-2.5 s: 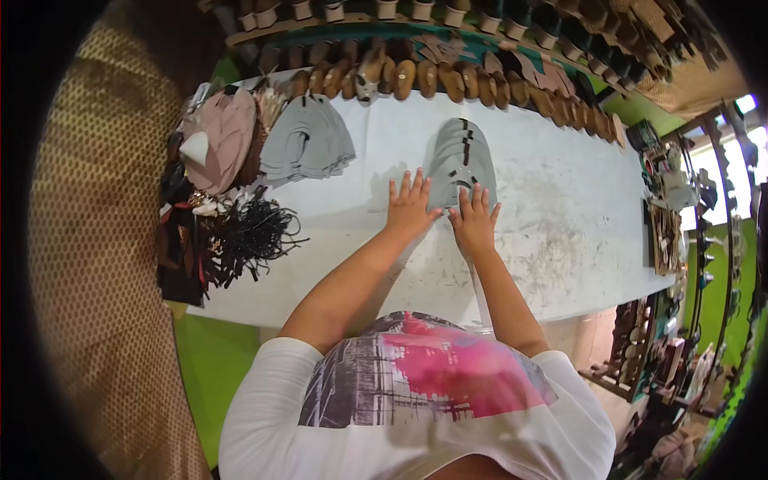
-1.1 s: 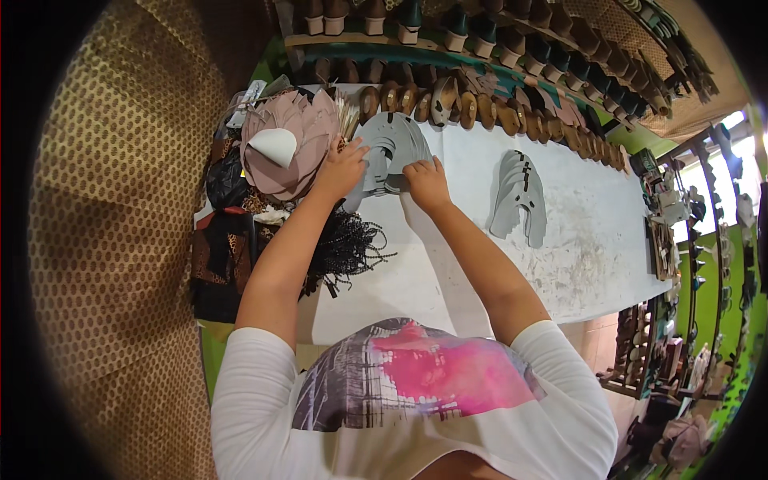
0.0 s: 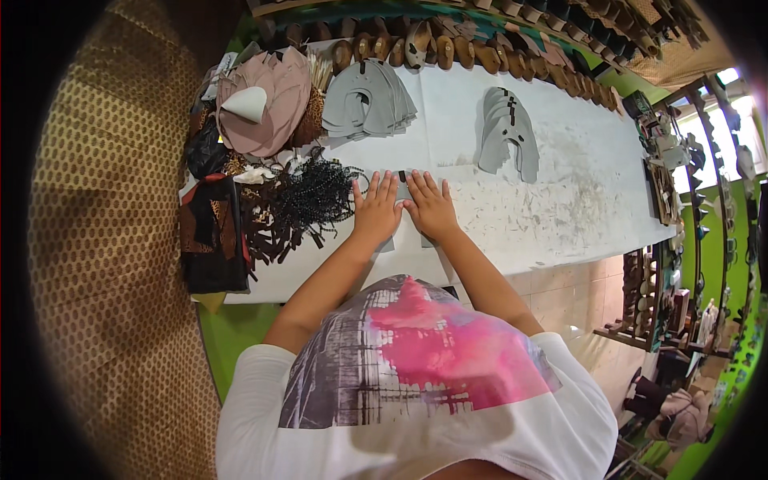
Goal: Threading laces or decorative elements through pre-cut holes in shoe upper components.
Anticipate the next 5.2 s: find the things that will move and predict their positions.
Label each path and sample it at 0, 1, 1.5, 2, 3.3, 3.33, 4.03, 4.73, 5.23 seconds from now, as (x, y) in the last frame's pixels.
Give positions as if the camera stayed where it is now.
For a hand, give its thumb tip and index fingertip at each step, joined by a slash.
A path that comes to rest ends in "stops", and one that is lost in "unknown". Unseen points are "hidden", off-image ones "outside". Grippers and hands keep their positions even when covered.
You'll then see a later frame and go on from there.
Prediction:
grey U-shaped shoe upper: (402, 185) (401, 186) (403, 189) (399, 188) (403, 189) (403, 189) (406, 189) (411, 190) (414, 201)
small dark brown strip: hidden hidden hidden hidden (411, 214) (415, 213) (411, 195) (411, 197) hidden
right hand: (405, 204)/(410, 178) (402, 209)/(409, 184) (407, 242)/(420, 210) (395, 216)/(398, 202) (414, 211)/(409, 212) (416, 209)/(412, 209) (417, 200)/(415, 194) (411, 208)/(414, 201) (421, 223)/(422, 214)

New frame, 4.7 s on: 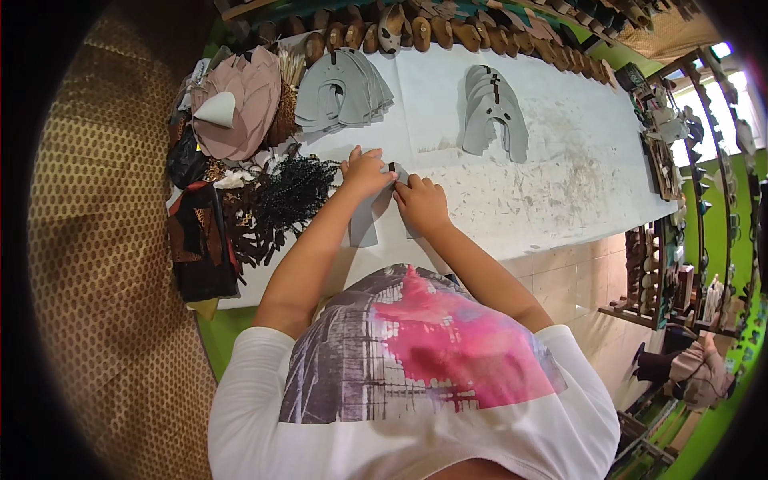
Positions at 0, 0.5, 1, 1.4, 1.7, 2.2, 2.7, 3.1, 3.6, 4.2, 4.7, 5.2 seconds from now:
grey U-shaped shoe upper: (395, 178) (398, 189) (401, 192) (398, 184) (401, 185) (394, 181) (401, 185) (394, 182) (400, 187) (401, 184) (386, 176) (387, 177)
left hand: (395, 179)/(380, 174) (393, 187)/(388, 188) (391, 190)/(389, 188) (390, 185)/(390, 182) (390, 185)/(389, 183) (382, 180)/(381, 180) (390, 184)/(388, 185) (384, 179)/(381, 179) (388, 184)/(388, 186) (386, 180)/(384, 180) (385, 189)/(369, 189) (372, 181)/(367, 163)
right hand: (396, 197)/(399, 189) (408, 211)/(408, 202) (409, 211)/(410, 203) (407, 209)/(408, 199) (405, 209)/(409, 201) (404, 208)/(406, 191) (406, 210)/(410, 204) (404, 209)/(408, 197) (406, 210)/(409, 202) (406, 211)/(408, 202) (404, 206)/(404, 187) (403, 206)/(402, 187)

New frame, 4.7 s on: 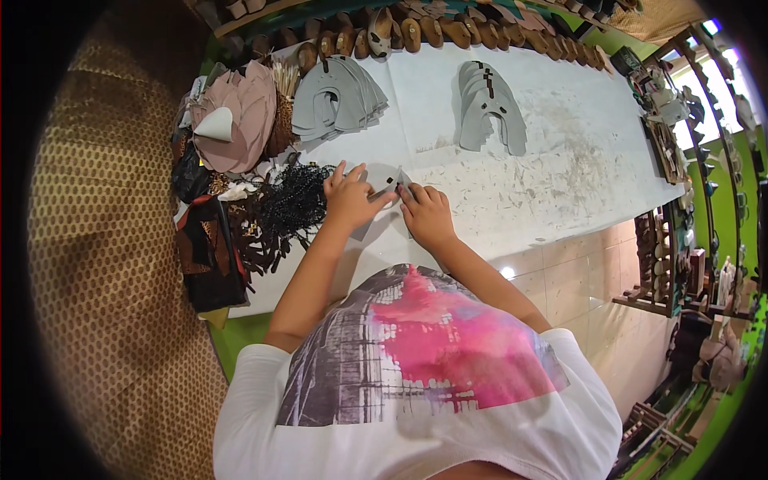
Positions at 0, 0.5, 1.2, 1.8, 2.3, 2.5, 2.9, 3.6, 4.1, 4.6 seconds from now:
left hand: (384, 192)/(369, 193) (371, 184)/(364, 167) unknown
right hand: (405, 207)/(403, 189) (404, 207)/(401, 188) (402, 192)/(401, 187) (403, 193)/(403, 189) (400, 195)/(400, 192) (401, 195)/(400, 192) (399, 193)/(397, 189) (397, 190)/(399, 188) stops

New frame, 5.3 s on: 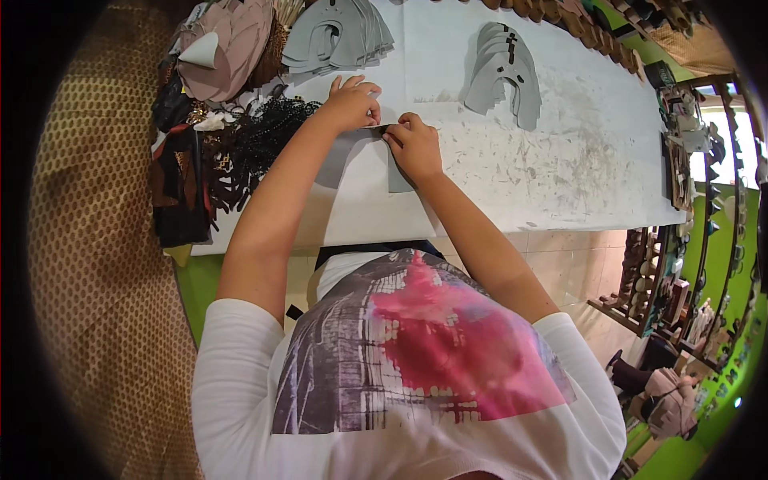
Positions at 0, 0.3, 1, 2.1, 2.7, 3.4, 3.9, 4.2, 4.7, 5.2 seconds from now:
left hand: (368, 126)/(372, 124) (371, 124)/(371, 123) (375, 126)/(365, 115) (355, 130)/(346, 112) (367, 128)/(357, 124) (368, 127)/(372, 121) (372, 130)/(370, 129) (370, 128)/(367, 129) (382, 130)/(368, 130) (372, 121)/(359, 111)

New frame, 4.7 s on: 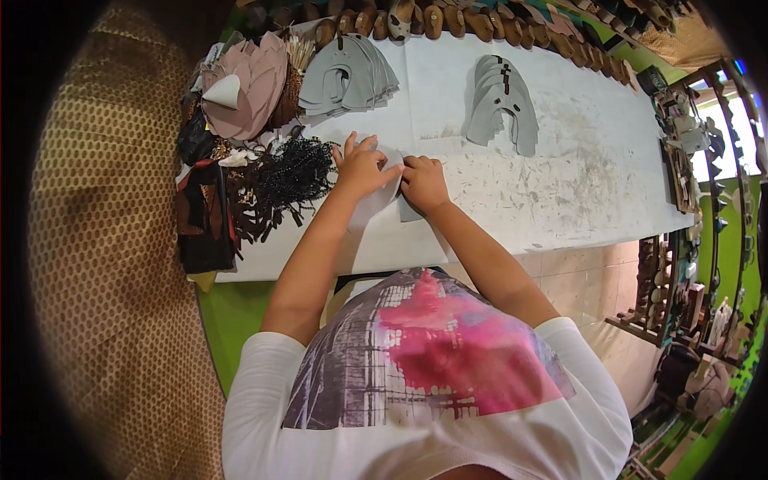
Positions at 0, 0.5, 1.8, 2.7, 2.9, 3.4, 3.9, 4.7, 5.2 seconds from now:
small dark brown strip: hidden (389, 167) (390, 166) (389, 166) (391, 167) (390, 165) (397, 166) (407, 168) (407, 168)
left hand: (391, 166)/(378, 167) (382, 159)/(369, 150) (377, 159)/(367, 159) (373, 157)/(368, 141) (373, 158)/(363, 135) (366, 158)/(358, 146) (361, 176)/(351, 166) (369, 174)/(356, 163) (395, 194)/(380, 165)
right hand: (401, 178)/(397, 174) (395, 175)/(394, 170) (396, 169)/(398, 158) (393, 168)/(396, 162) (394, 168)/(397, 162) (394, 168)/(396, 163) (392, 180)/(392, 164) (425, 175)/(436, 159) unknown

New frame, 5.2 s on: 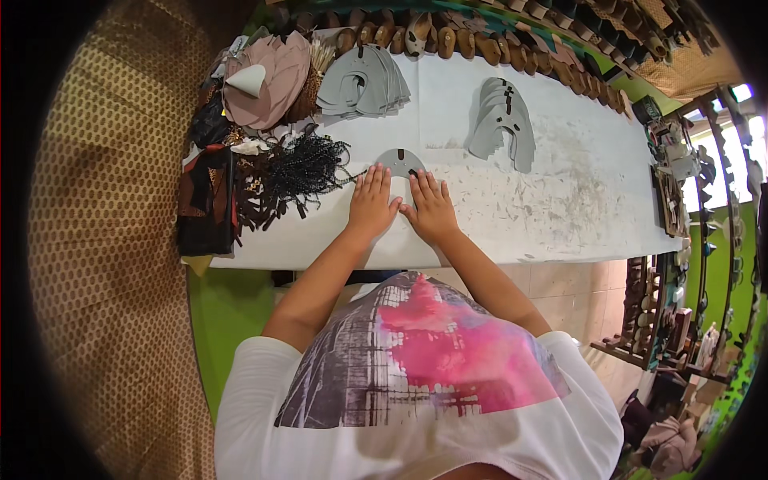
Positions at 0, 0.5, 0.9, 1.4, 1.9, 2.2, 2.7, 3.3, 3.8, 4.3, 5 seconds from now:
small dark brown strip: hidden hidden hidden hidden hidden hidden hidden (391, 205) (390, 179) (389, 172) hidden
left hand: (398, 199)/(386, 170) (396, 213)/(384, 185) (394, 213)/(384, 185) (397, 213)/(385, 185) (295, 205)/(289, 202) (282, 215)/(276, 213) (287, 222)/(284, 221) (384, 216)/(380, 216) (385, 184)/(379, 182) (385, 176)/(378, 176) (388, 182)/(385, 179)

